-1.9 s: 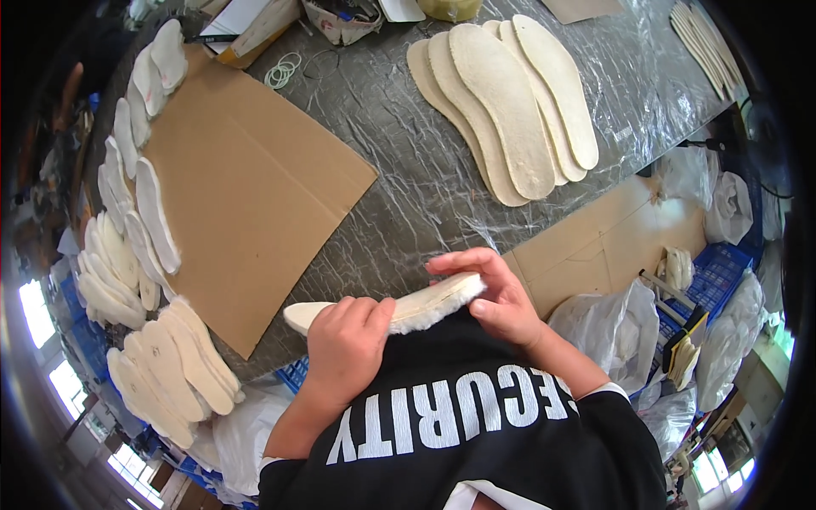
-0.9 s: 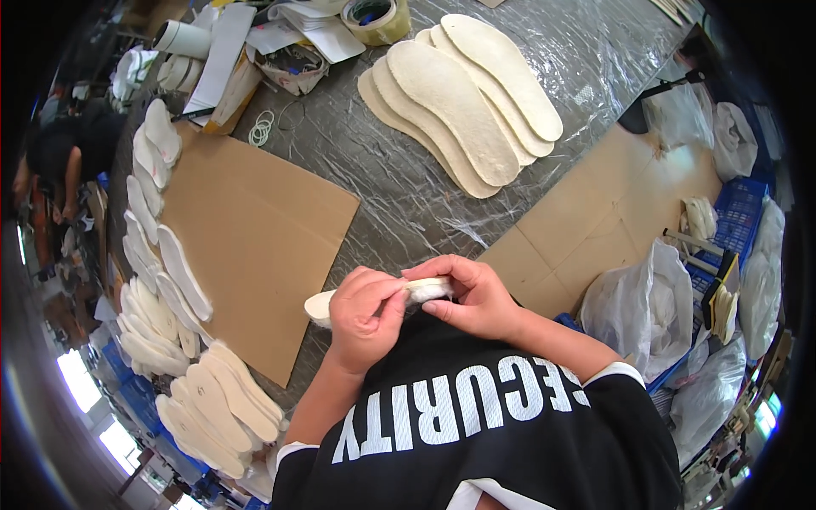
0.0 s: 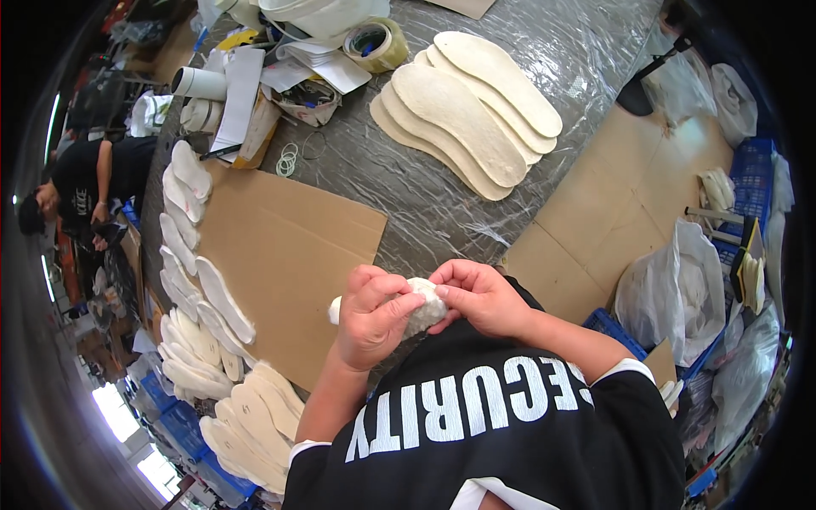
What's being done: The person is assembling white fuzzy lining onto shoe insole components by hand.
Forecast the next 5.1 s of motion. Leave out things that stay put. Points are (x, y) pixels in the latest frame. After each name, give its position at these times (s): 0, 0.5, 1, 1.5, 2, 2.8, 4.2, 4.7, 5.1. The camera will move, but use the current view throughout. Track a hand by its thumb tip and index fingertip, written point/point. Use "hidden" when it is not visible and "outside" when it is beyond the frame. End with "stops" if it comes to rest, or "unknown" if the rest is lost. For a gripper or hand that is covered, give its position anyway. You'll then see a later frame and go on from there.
cream insole with white fuzzy lining: (398, 307) (411, 310) (440, 315) (449, 315) (442, 315) (436, 314) (447, 305) (454, 284) (435, 254)
left hand: (416, 303)/(419, 298) (430, 307)/(429, 288) (450, 302)/(448, 293) (466, 289)/(464, 264) (460, 281)/(459, 282) (475, 308)/(472, 296) (468, 278)/(465, 267) (494, 246)/(484, 232) (488, 256)/(477, 235)
right hand: (436, 288)/(423, 288) (450, 301)/(437, 298) (462, 291)/(463, 288) (479, 284)/(479, 276) (480, 299)/(482, 289) (482, 303)/(490, 296) (475, 296)/(473, 285) (488, 255)/(488, 269) (497, 242)/(484, 245)

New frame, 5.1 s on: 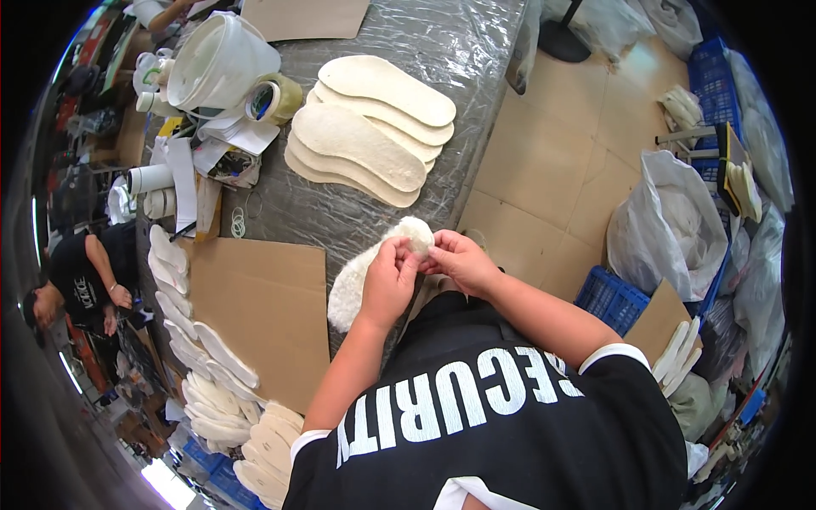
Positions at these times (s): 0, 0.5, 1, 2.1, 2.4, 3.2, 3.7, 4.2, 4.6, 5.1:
cream insole with white fuzzy lining: (372, 270) (358, 278) (394, 276) (361, 312) (363, 322) (362, 311) (362, 308) (362, 315) (368, 322) (375, 322)
left hand: (420, 258)/(407, 241) (351, 256)/(333, 224) (315, 312)/(322, 296) (322, 341)/(286, 323) (310, 333)/(288, 326) (334, 299)/(319, 293) (335, 301)/(328, 295) (366, 363)/(360, 349) (346, 331)/(337, 315) (339, 311)/(335, 304)
right hand: (430, 241)/(420, 247) (370, 255)/(365, 251) (388, 282)/(383, 270) (435, 280)/(422, 272) (431, 305)/(420, 289) (340, 285)/(345, 289) (327, 282)/(339, 284) (342, 289)/(348, 283) (350, 297)/(345, 279) (404, 339)/(377, 318)

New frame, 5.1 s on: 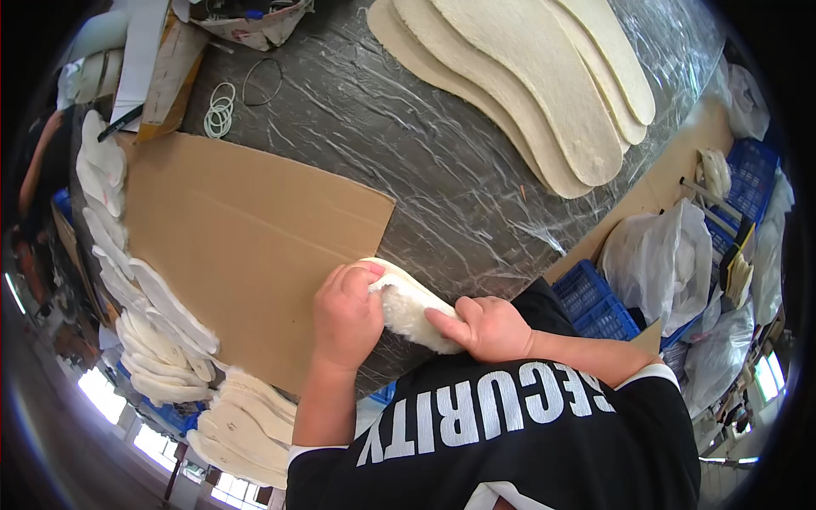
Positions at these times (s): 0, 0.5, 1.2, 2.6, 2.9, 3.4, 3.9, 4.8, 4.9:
cream insole with white fuzzy lining: (427, 315) (438, 305) (430, 302) (419, 295) (393, 294) (394, 343) (417, 404) (460, 300) (455, 287)
left hand: (372, 288)/(373, 279) (373, 289)/(375, 279) (358, 283)/(354, 278) (360, 291)/(358, 285) (367, 300)/(364, 297) (374, 335)/(367, 335) (428, 390)/(400, 375) (446, 298)/(380, 275) (461, 290)/(402, 266)
right hand: (452, 337)/(430, 309) (425, 359)/(398, 332) (423, 348)/(396, 317) (416, 335)/(401, 309) (409, 328)/(399, 277) (421, 331)/(394, 323) (444, 363)/(430, 358) (495, 167)/(499, 139) (479, 188)/(491, 130)

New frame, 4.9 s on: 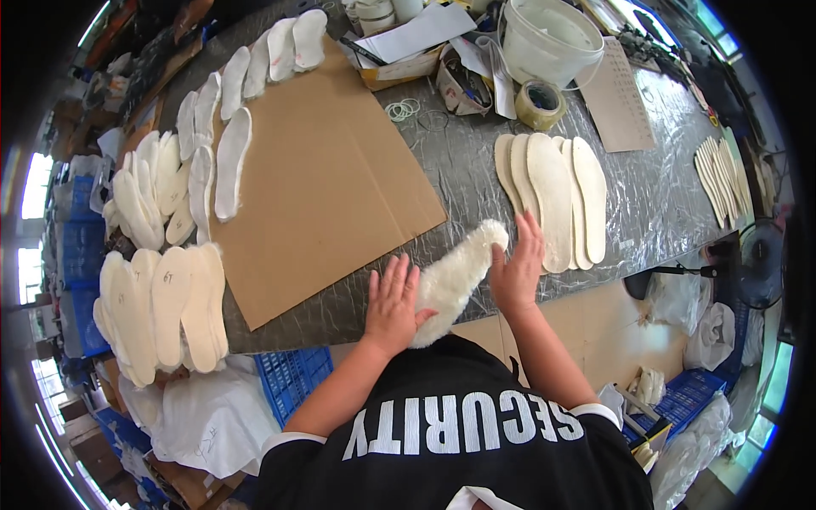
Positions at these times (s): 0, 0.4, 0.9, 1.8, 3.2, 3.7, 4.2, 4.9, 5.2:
cream insole with white fuzzy lining: (453, 280) (453, 292) (130, 295) (135, 299) stops
cream felt insole marked 6T: (551, 200) (551, 200) (551, 200) (556, 194) (542, 202) (551, 214) (403, 280) (394, 295) (389, 294)
white fuzzy lining piece: (231, 163) (231, 163) (231, 163) (231, 163) (231, 163) (231, 163) (231, 163) (239, 166) (258, 162)
left hand: (435, 310)/(413, 268) (448, 312)/(423, 280) (165, 299)/(154, 291) (168, 259)/(174, 257) (500, 278)/(509, 264) (518, 241)/(514, 247) (385, 287)/(400, 281) (247, 191)/(234, 194) (262, 195)/(263, 200)
right hand: (493, 243)/(517, 218) (470, 251)/(485, 213) (490, 258)/(489, 240) (542, 243)/(573, 219) (536, 249)/(537, 254) (519, 254)/(520, 239) (443, 295)/(444, 286) (463, 276)/(469, 269) (457, 271)/(460, 270)

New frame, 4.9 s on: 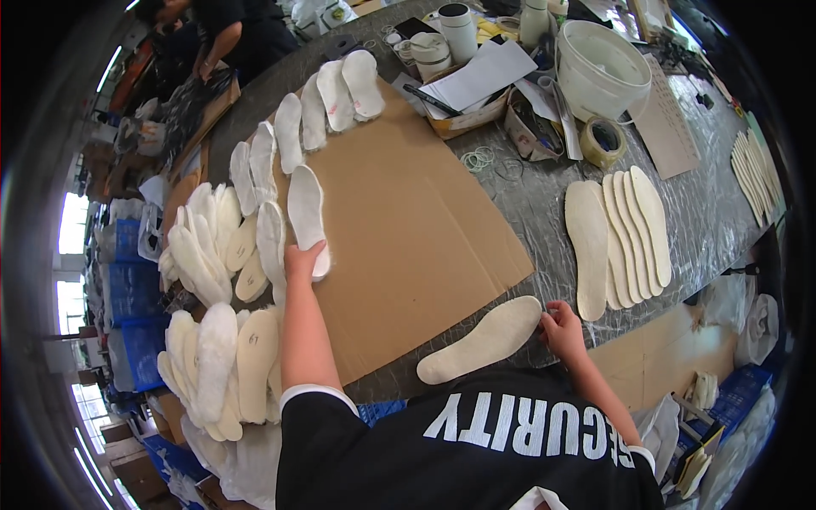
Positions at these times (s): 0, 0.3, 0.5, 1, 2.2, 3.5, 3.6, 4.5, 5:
cream felt insole marked 6T: (482, 342) (476, 341) (467, 346) (502, 373) (453, 374) (495, 351) (494, 351) stops
white fuzzy lining piece: (307, 221) (329, 217) (321, 219) (454, 303) (451, 329) (506, 327) stops
left hand: (319, 246)/(304, 248) (337, 251)/(339, 255) (343, 240)/(342, 252) (415, 348)/(415, 334) (454, 408)/(422, 387) (486, 397)/(473, 351) (486, 397)/(473, 351) (488, 391)/(477, 348) (485, 387)/(479, 346)
right hand: (541, 317)/(545, 309) (536, 312)/(538, 311) (525, 315)/(533, 313) (560, 370)/(555, 363) (510, 316)/(506, 309) (551, 348)/(548, 329) (551, 348)/(548, 329) (545, 352)/(545, 331) unknown

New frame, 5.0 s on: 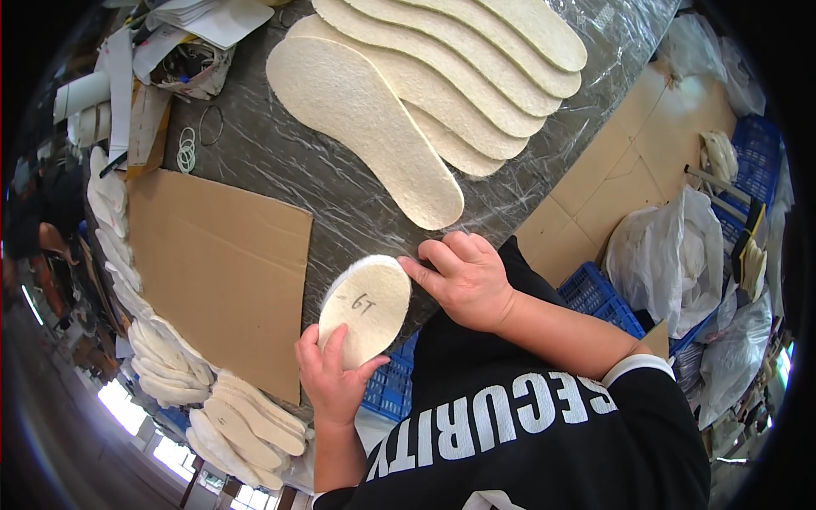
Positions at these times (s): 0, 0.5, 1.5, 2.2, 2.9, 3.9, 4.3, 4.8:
cream felt insole marked 6T: (363, 311) (367, 310) (374, 325) (382, 314) (365, 321) (347, 341) (339, 343) (341, 338)
white fuzzy lining piece: (359, 277) (359, 276) (355, 305) (369, 292) (343, 309) (342, 320) (316, 347) (309, 358)
left hand: (388, 361)/(341, 330) (387, 358)/(344, 328) (344, 360)/(336, 348) (349, 340)/(339, 333) (332, 349)/(330, 349) (335, 346)/(343, 338) (320, 354)/(326, 348) (312, 353)/(319, 346)

